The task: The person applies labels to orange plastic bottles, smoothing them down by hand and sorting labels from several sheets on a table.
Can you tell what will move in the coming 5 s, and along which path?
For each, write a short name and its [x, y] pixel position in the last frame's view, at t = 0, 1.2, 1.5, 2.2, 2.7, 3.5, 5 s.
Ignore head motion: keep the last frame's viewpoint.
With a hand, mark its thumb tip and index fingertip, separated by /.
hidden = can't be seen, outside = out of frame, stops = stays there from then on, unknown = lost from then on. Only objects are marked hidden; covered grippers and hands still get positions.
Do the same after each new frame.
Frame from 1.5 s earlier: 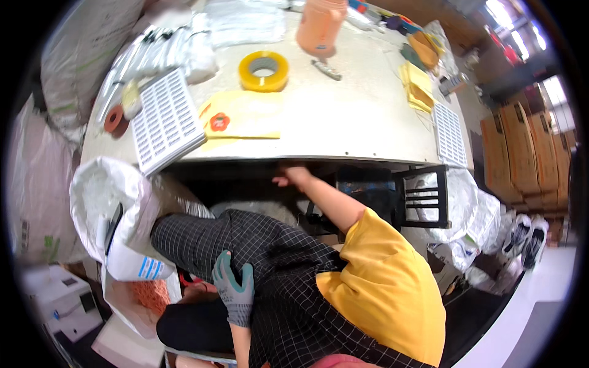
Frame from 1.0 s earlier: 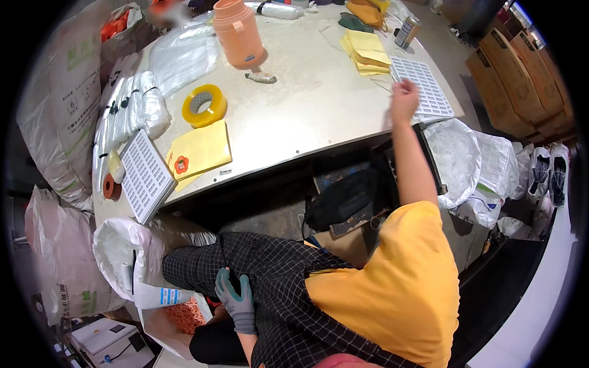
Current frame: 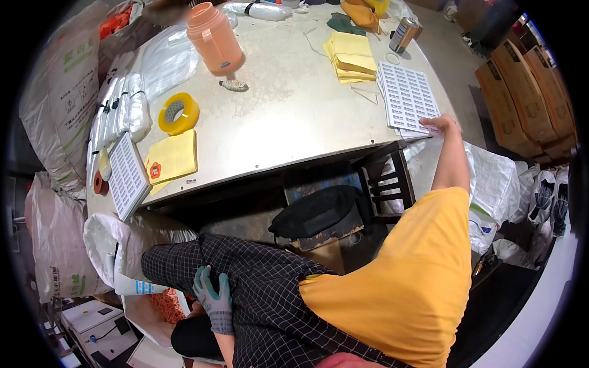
thin bunch of white label sheets: [410, 98] [409, 92] [402, 87] [405, 53] [324, 66] [313, 70] [313, 70]
thick bunch of white label sheets: hidden hidden hidden [392, 107] [392, 107] [408, 99] [220, 73]
left hand: [222, 277]/[207, 267] [222, 277]/[207, 266] [221, 277]/[206, 267] [220, 275]/[206, 265] [220, 274]/[205, 264] [218, 274]/[205, 265] [225, 240]/[207, 219]
right hand: [421, 123]/[434, 125] [400, 108]/[411, 91] [403, 108]/[396, 86] [417, 82]/[407, 65] [308, 95]/[306, 88] [393, 112]/[408, 96] [327, 62]/[319, 48]

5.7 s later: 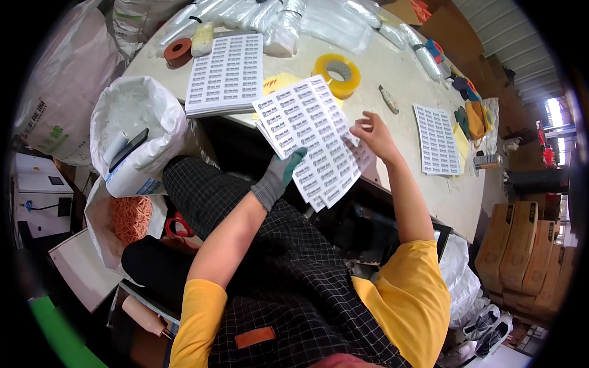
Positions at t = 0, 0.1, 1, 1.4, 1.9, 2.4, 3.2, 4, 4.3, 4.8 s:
thick bunch of white label sheets: [313, 140] [316, 136] [404, 122] [395, 114] [416, 150] [413, 142] [286, 104] [155, 113] [208, 66] [230, 73]
yellowish wrapped weight: [202, 39] [202, 39] [202, 39] [202, 39] [202, 39] [202, 39] [202, 39] [204, 33] [259, 6] [260, 24]
left hand: [305, 150]/[307, 142] [304, 150]/[306, 142] [322, 129]/[328, 107] [346, 108]/[335, 96] [377, 147]/[378, 127] [381, 137]/[380, 125] [256, 153]/[255, 136] [142, 162]/[144, 153] [180, 101]/[184, 93] [202, 95]/[205, 93]
right hand: [349, 132]/[361, 115] [346, 133]/[349, 120] [393, 121]/[389, 112] [401, 140]/[395, 131] [401, 163]/[411, 150] [401, 154]/[410, 143] [312, 110]/[309, 99] [196, 41]/[218, 27] outside/[256, 4] [258, 20]/[268, 16]

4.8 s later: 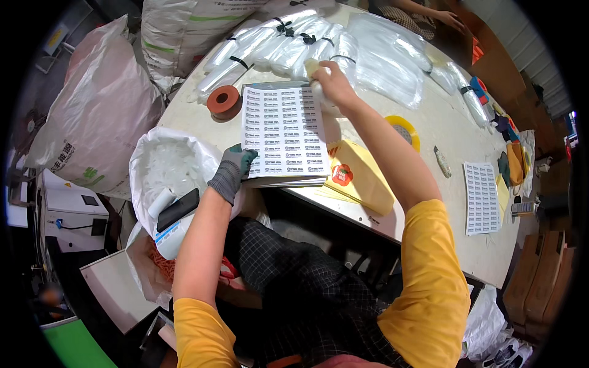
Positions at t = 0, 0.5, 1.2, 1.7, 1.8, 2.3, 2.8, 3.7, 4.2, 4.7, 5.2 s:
thin bunch of white label sheets: [481, 198] [481, 198] [481, 198] [481, 198] [481, 198] [481, 198] [481, 198] [470, 180] [475, 185] [468, 198] [468, 198]
yellowish wrapped weight: [316, 75] [294, 79] [297, 91] stops
peach plastic bottle with handle: [168, 338] [168, 338] [168, 338] [178, 338] [180, 346] [189, 320] [238, 321] [236, 304] [242, 310] [227, 309] [169, 310]
left hand: [255, 152]/[258, 148] [257, 149]/[255, 150] [199, 331]/[190, 338] [194, 338]/[181, 347] [194, 348]/[182, 358] [193, 312]/[172, 300] [210, 321]/[202, 304] [226, 313]/[216, 302] [246, 320]/[224, 310] [258, 317]/[242, 308] [197, 316]/[163, 325]
right hand: [314, 72]/[321, 63] [285, 96]/[295, 77] [266, 297]/[244, 294] [262, 313]/[252, 309] [251, 316]/[241, 313] [204, 322]/[198, 297] [250, 328]/[226, 307] [470, 203]/[472, 202] [467, 210]/[475, 214] [254, 319]/[224, 301] [196, 313]/[167, 310]

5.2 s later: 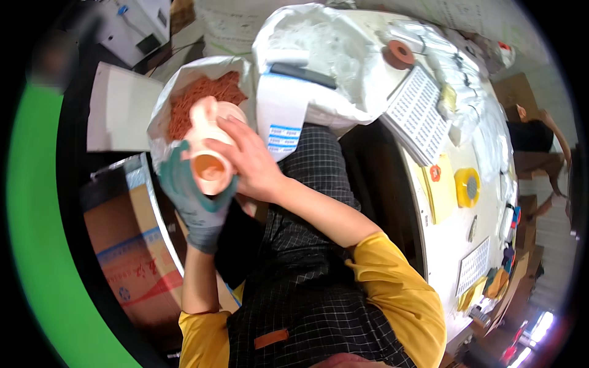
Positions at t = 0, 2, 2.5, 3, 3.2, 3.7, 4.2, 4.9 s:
peach plastic bottle with handle: [214, 143] [283, 197] [284, 198] [284, 198] [284, 198] [290, 204] [283, 209] [303, 192]
small blue and white label: hidden hidden hidden hidden [284, 135] [319, 225] [246, 195] hidden
left hand: [230, 176]/[188, 152] [268, 191]/[264, 185] [280, 188]/[271, 175] [272, 133]/[267, 124] [270, 140]/[264, 133] [303, 224]/[300, 217] [238, 196]/[237, 194] [252, 220]/[242, 200]
right hand: [226, 173]/[209, 141] [288, 224]/[289, 205] [274, 134]/[275, 121] [292, 141]/[290, 133] [293, 142]/[294, 133] [329, 238]/[326, 210] [312, 258]/[324, 208] [341, 211]/[346, 151]

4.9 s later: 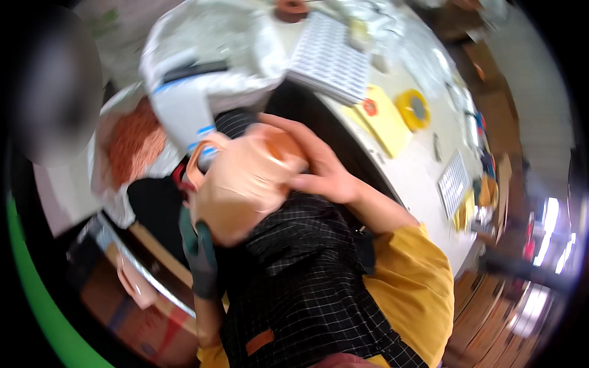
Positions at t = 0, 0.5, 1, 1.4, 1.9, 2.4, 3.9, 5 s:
yellowish wrapped weight: [358, 33] [358, 33] [358, 33] [368, 35] [366, 29] [369, 39] stops
peach plastic bottle with handle: [244, 182] [219, 202] [235, 206] [230, 194] [230, 194] [230, 194] [233, 202] [217, 215]
small knife with wrapped handle: [437, 147] [437, 147] [444, 148] [374, 40] [367, 35] [343, 32] [241, 189] [236, 223]
left hand: [208, 229]/[193, 213] [244, 219]/[224, 195] [260, 165]/[252, 133] [328, 114]/[333, 81] [329, 115]/[334, 83] [332, 114]/[336, 85] [250, 228]/[239, 221] [167, 173]/[172, 164]
right hand: [277, 190]/[264, 126] [346, 125]/[355, 105] [439, 150]/[442, 146] [361, 44]/[372, 38] [356, 40]/[363, 32] [335, 33]/[338, 31] [249, 196]/[232, 187] [243, 226]/[236, 207]

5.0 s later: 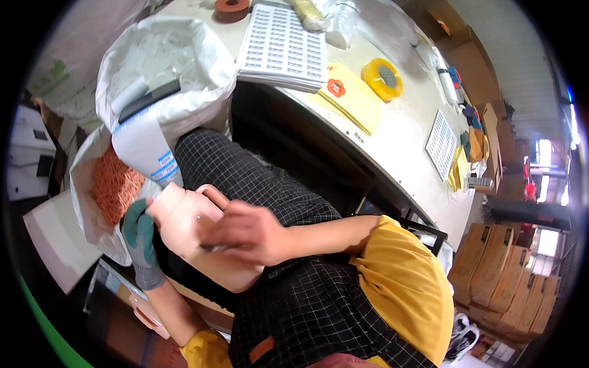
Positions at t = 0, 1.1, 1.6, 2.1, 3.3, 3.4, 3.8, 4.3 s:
peach plastic bottle with handle: [204, 237] [207, 197] [207, 197] [207, 197] [213, 213] [216, 210] [224, 202] [214, 213]
small knife with wrapped handle: [216, 247] [344, 111] [342, 106] [353, 92] [217, 218] [216, 216] [221, 207] [221, 195]
orange flower sticker: [336, 87] [336, 87] [335, 85] [336, 82] [184, 248] [184, 244] [194, 235] [194, 237]
left hand: [144, 214]/[147, 204] [323, 124]/[325, 112] [324, 124]/[326, 112] [335, 131]/[340, 115] [263, 251]/[200, 248] [264, 251]/[199, 249] [263, 250]/[213, 236] [231, 242]/[205, 235]
right hand: [224, 247]/[210, 232] [344, 115]/[342, 110] [342, 107]/[335, 97] [359, 88]/[346, 82] [227, 221]/[201, 235] [226, 215]/[202, 231] [230, 211]/[207, 227] [224, 205]/[204, 187]

